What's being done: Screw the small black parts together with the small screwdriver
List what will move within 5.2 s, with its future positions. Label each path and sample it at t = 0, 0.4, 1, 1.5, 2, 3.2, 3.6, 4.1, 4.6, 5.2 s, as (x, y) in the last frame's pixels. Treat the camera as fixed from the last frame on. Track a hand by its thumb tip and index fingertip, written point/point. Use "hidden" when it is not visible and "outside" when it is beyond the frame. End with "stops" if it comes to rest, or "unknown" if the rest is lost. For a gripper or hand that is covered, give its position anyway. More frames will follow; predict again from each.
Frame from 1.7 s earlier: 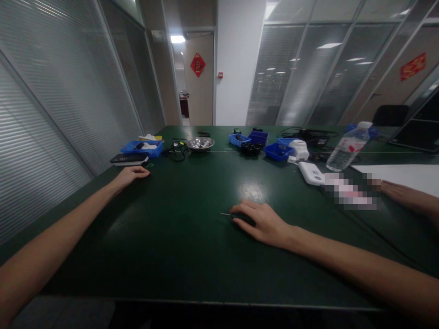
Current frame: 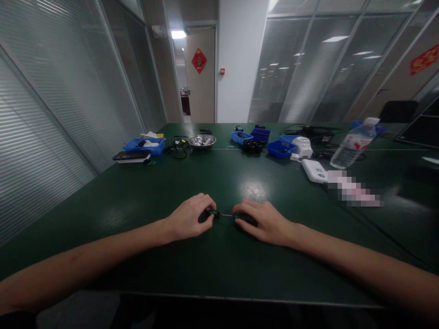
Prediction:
small black-handled screwdriver: (241, 218) (241, 216) (239, 224) (241, 215) (245, 208) (242, 219) (240, 219) (245, 209) stops
small black part with green circuit board: (211, 215) (217, 215) (221, 222) (219, 217) (216, 217) (213, 217) (210, 219) (218, 218) (215, 210) (143, 166)
left hand: (214, 218)/(217, 213) (216, 218)/(221, 215) (219, 227)/(225, 221) (219, 225)/(228, 207) (216, 223)/(219, 219) (216, 223)/(217, 215) (213, 224)/(218, 216) (220, 224)/(221, 218) (214, 213)/(221, 207) (143, 171)/(145, 166)
right hand: (239, 223)/(234, 215) (239, 222)/(234, 214) (237, 231)/(230, 222) (239, 220)/(233, 211) (242, 209)/(239, 204) (239, 224)/(233, 217) (238, 224)/(232, 218) (242, 211)/(238, 206) stops

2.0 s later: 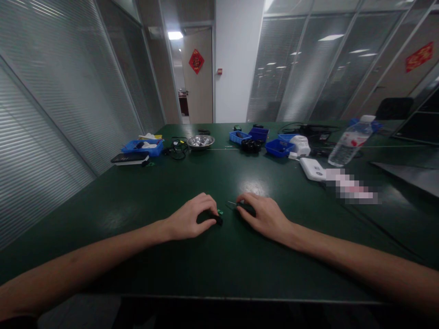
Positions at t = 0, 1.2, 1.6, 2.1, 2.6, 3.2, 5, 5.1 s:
small black-handled screwdriver: (244, 207) (241, 219) (239, 219) (243, 209) stops
small black part with green circuit board: (215, 218) (212, 217) (210, 219) (217, 218) (215, 210) (141, 167) hidden (142, 165)
left hand: (215, 223)/(218, 219) (216, 223)/(216, 216) (212, 224)/(217, 216) (219, 224)/(220, 218) (213, 214)/(220, 207) (142, 173)/(144, 168) unknown
right hand: (241, 209)/(238, 204) (238, 224)/(232, 217) (237, 224)/(231, 218) (240, 211)/(237, 205) (241, 212)/(237, 206) (241, 214)/(237, 207) stops

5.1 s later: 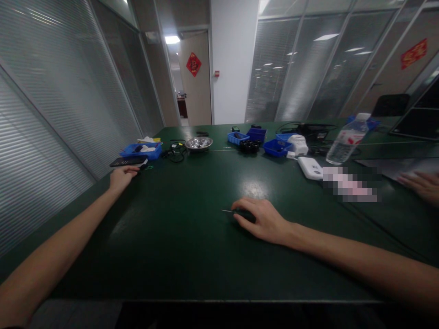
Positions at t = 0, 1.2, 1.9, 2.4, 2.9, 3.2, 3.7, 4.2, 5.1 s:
small black-handled screwdriver: (241, 214) (239, 219) (239, 223) (237, 223) (234, 224) (236, 220) (239, 213) stops
small black part with green circuit board: (140, 169) (210, 221) (210, 222) (210, 221) (215, 225) (214, 225) (210, 223) (209, 226) (142, 171)
left hand: (138, 173)/(139, 170) (215, 225)/(216, 220) (213, 227)/(216, 222) (214, 225)/(216, 222) (218, 232)/(222, 225) (217, 233)/(226, 217) (213, 230)/(211, 226) (210, 234)/(214, 229) (145, 174)/(147, 169)
right hand: (238, 218)/(234, 211) (237, 225)/(231, 218) (237, 228)/(231, 221) (237, 229)/(230, 222) (235, 231)/(227, 224) (235, 224)/(229, 217) (238, 216)/(234, 211) stops

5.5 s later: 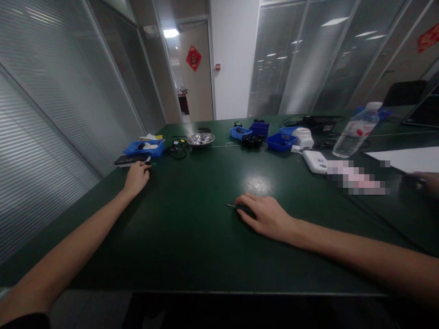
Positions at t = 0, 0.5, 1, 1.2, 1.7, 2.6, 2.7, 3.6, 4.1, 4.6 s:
small black part with green circuit board: (147, 167) (146, 168) (146, 168) (147, 167) (147, 167) (147, 168) (148, 168) (225, 220) (217, 207) (216, 207)
left hand: (148, 172)/(151, 168) (147, 169)/(149, 168) (148, 170)/(149, 169) (149, 170)/(149, 169) (149, 171)/(149, 170) (149, 171)/(148, 171) (149, 172)/(150, 170) (226, 225)/(237, 217) (218, 211)/(225, 197) (219, 211)/(226, 201)

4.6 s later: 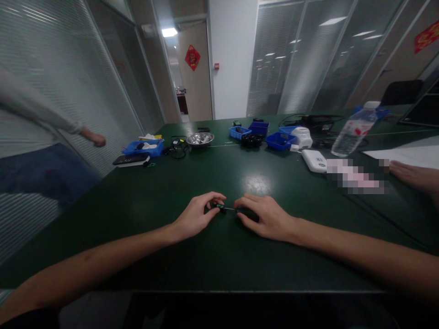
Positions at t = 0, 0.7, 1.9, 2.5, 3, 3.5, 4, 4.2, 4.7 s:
small black-handled screwdriver: (244, 212) (242, 212) (243, 208) (248, 199) stops
small black part with green circuit board: (217, 207) (218, 208) (225, 211) (227, 215) (162, 178) (123, 178) stops
left hand: (220, 210)/(226, 200) (219, 210)/(226, 203) (224, 218)/(232, 199) (228, 223)/(235, 217) (163, 183)/(165, 177) (122, 181)/(124, 176) stops
right hand: (241, 216)/(235, 208) (240, 217)/(234, 209) (240, 212)/(236, 206) (245, 200)/(243, 196) stops

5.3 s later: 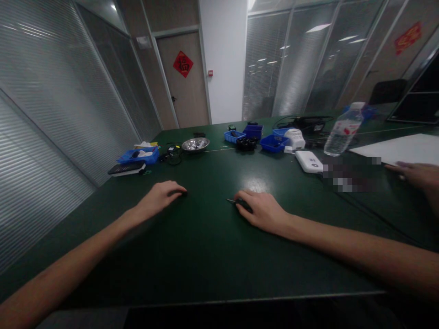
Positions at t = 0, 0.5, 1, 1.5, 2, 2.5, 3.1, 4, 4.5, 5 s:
small black-handled screwdriver: (242, 204) (243, 204) (240, 211) (240, 212) (238, 217) (237, 213) stops
small black part with green circuit board: (182, 192) (221, 208) (215, 208) (215, 209) (218, 214) (221, 214) (219, 214) (116, 188) stops
left hand: (180, 196)/(186, 193) (213, 212)/(224, 208) (215, 210)/(221, 206) (216, 210)/(222, 209) (219, 218)/(225, 215) (220, 221)/(227, 212) (219, 219)/(227, 211) (114, 190)/(114, 185) (115, 187)/(115, 186) (117, 186)/(118, 184)
right hand: (239, 207)/(236, 201) (239, 206)/(236, 201) (238, 215)/(233, 209) (238, 217)/(231, 209) (236, 222)/(229, 215) (236, 218)/(229, 208) stops

